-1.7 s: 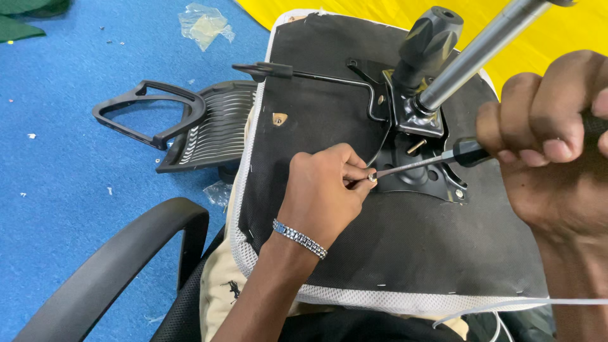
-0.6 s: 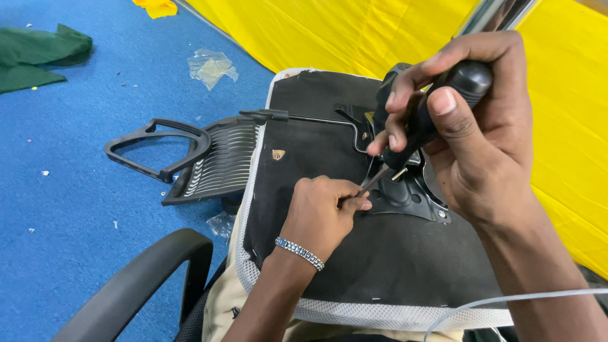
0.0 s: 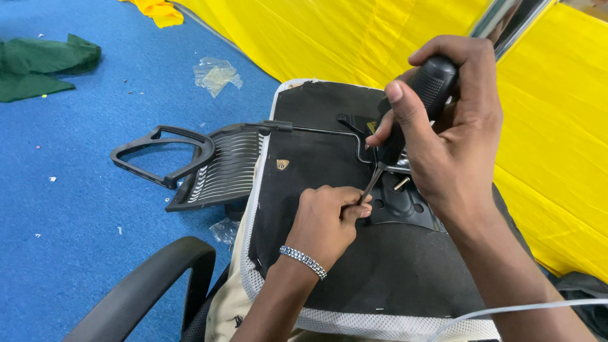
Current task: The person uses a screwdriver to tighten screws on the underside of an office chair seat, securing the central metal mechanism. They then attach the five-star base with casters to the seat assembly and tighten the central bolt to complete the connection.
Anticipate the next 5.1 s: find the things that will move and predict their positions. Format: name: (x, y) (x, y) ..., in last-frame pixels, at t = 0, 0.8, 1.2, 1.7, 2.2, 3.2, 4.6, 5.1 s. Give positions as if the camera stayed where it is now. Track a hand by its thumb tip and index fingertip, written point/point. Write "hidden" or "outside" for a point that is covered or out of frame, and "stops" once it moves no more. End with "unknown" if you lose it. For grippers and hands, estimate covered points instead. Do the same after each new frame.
black-handled flathead screwdriver: (399, 136) (394, 137) (411, 134) (403, 138) (421, 137) (404, 130) (406, 134) (401, 135)
left hand: (371, 206)/(366, 204) (366, 204)/(371, 201) (365, 204)/(358, 198) stops
right hand: (392, 87)/(423, 60) (380, 101)/(436, 59) (409, 86)/(441, 58) (391, 91)/(437, 64) (442, 78)/(466, 70) (450, 82)/(428, 65) (402, 84)/(446, 60) (398, 138)/(379, 106)

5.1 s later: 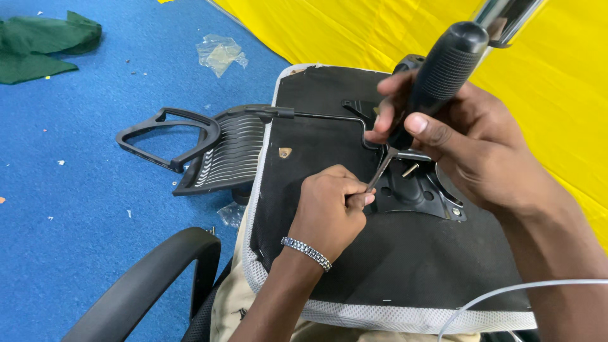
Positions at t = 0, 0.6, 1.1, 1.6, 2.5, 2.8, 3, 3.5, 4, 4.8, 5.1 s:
black-handled flathead screwdriver: (411, 122) (438, 124) (466, 127) (464, 131) (448, 129) (447, 129) (447, 129) (401, 123) (411, 127) (445, 140) (431, 149)
small silver screw: hidden (369, 191) (370, 186) (363, 191) (364, 190) (364, 190) (364, 190) (363, 190) (356, 188) (365, 188) (363, 192)
left hand: (367, 195)/(372, 190) (373, 196)/(366, 190) (369, 193)/(371, 187) (371, 199)/(356, 189) (367, 193)/(359, 190) (365, 195)/(360, 191) (367, 194)/(360, 190) (370, 196)/(362, 192) (366, 196)/(360, 183) (369, 191)/(360, 194) (367, 194)/(358, 197)
right hand: (409, 125)/(388, 90) (445, 136)/(442, 85) (490, 102)/(482, 85) (497, 111)/(492, 104) (478, 118)/(474, 114) (482, 118)/(475, 110) (478, 116)/(469, 109) (416, 107)/(403, 89) (386, 133)/(415, 107) (465, 146)/(464, 116) (456, 163)/(426, 136)

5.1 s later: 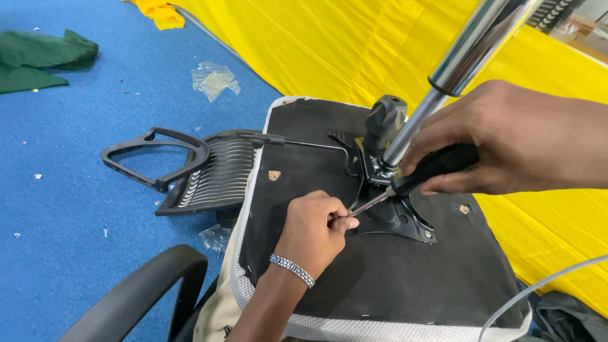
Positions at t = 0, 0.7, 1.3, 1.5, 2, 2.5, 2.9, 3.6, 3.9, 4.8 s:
black-handled flathead screwdriver: (410, 181) (400, 181) (394, 175) (399, 175) (399, 173) (409, 179) (420, 180) (436, 180) (444, 185) (427, 191)
right hand: (431, 195)/(407, 169) (408, 189)/(389, 181) (424, 182)/(397, 164) (415, 186)/(401, 175) (395, 178)/(390, 174) (430, 188)/(405, 169) (447, 190)/(424, 174) (461, 185)/(440, 173) (464, 197)/(446, 177) (451, 201)/(433, 182)

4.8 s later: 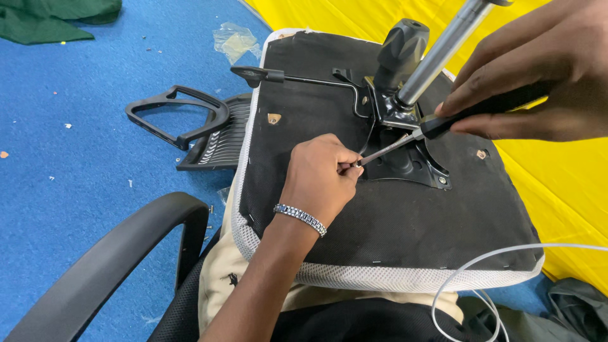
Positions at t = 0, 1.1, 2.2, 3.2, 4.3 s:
black-handled flathead screwdriver: (442, 123) (402, 127) (397, 126) (399, 113) (386, 113)
left hand: (360, 170)/(360, 160) (363, 177)/(354, 173) (363, 172)/(356, 174) (358, 170)/(355, 172) (352, 165)/(351, 166)
right hand: (468, 133)/(449, 112) (407, 130)/(409, 114) (395, 127)/(448, 121) (406, 117)/(424, 104) (414, 114)/(393, 100)

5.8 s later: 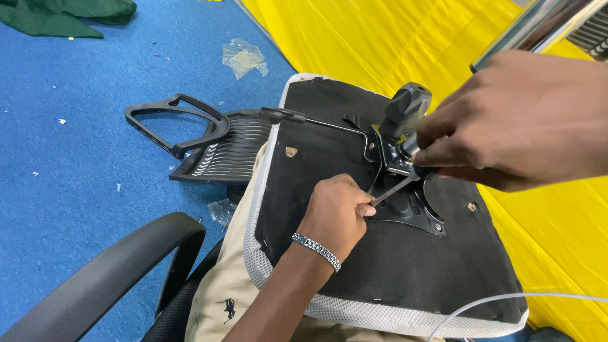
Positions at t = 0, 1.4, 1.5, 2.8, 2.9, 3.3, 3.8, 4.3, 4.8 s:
black-handled flathead screwdriver: (423, 169) (453, 193) (453, 196) (439, 229) (440, 229) (412, 170) (368, 253) (354, 261) (384, 238)
small silver screw: hidden (368, 200) (368, 198) (367, 196) (370, 198) (306, 160) (302, 165) (305, 166) (308, 166)
left hand: (371, 205)/(374, 203) (369, 200)/(373, 195) (371, 201)/(374, 187) (368, 195)/(367, 193) (369, 188)/(362, 189) (293, 147)/(297, 150) (285, 148)/(287, 153) (289, 147)/(289, 152) (292, 147)/(293, 153)
right hand: (449, 181)/(419, 162) (474, 202)/(469, 192) (468, 202)/(463, 198) (468, 240)/(451, 245) (457, 248)/(441, 250) (410, 210)/(410, 201) (376, 291)/(389, 264) (379, 290)/(393, 280) (396, 275)/(412, 261)

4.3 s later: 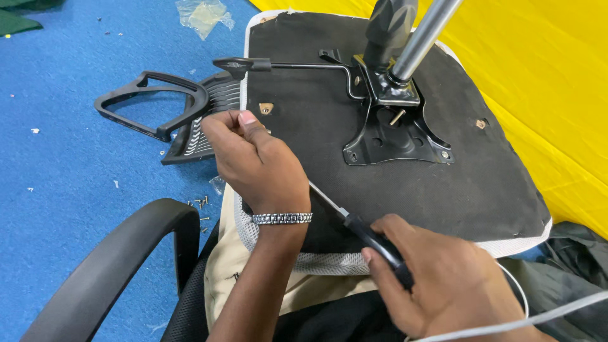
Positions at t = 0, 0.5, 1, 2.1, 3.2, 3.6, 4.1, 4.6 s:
black-handled flathead screwdriver: (351, 222) (376, 191) (436, 116) (394, 205) (469, 170) (459, 162) (438, 163) (501, 114)
small silver screw: (268, 132) (271, 132) (269, 131) (270, 125) (366, 152) stops
left hand: (243, 115)/(245, 121) (246, 114)/(250, 121) (243, 112)/(249, 121) (285, 116)/(265, 124) (374, 153)/(367, 142) (366, 147)/(371, 137) (373, 150)/(375, 146) (373, 155)/(352, 127)
right hand: (383, 246)/(397, 232) (395, 228)/(412, 209) (466, 132)/(474, 107) (405, 229)/(411, 206) (453, 185)/(472, 165) (444, 173)/(449, 166) (445, 194)/(460, 144) (533, 105)/(550, 72)

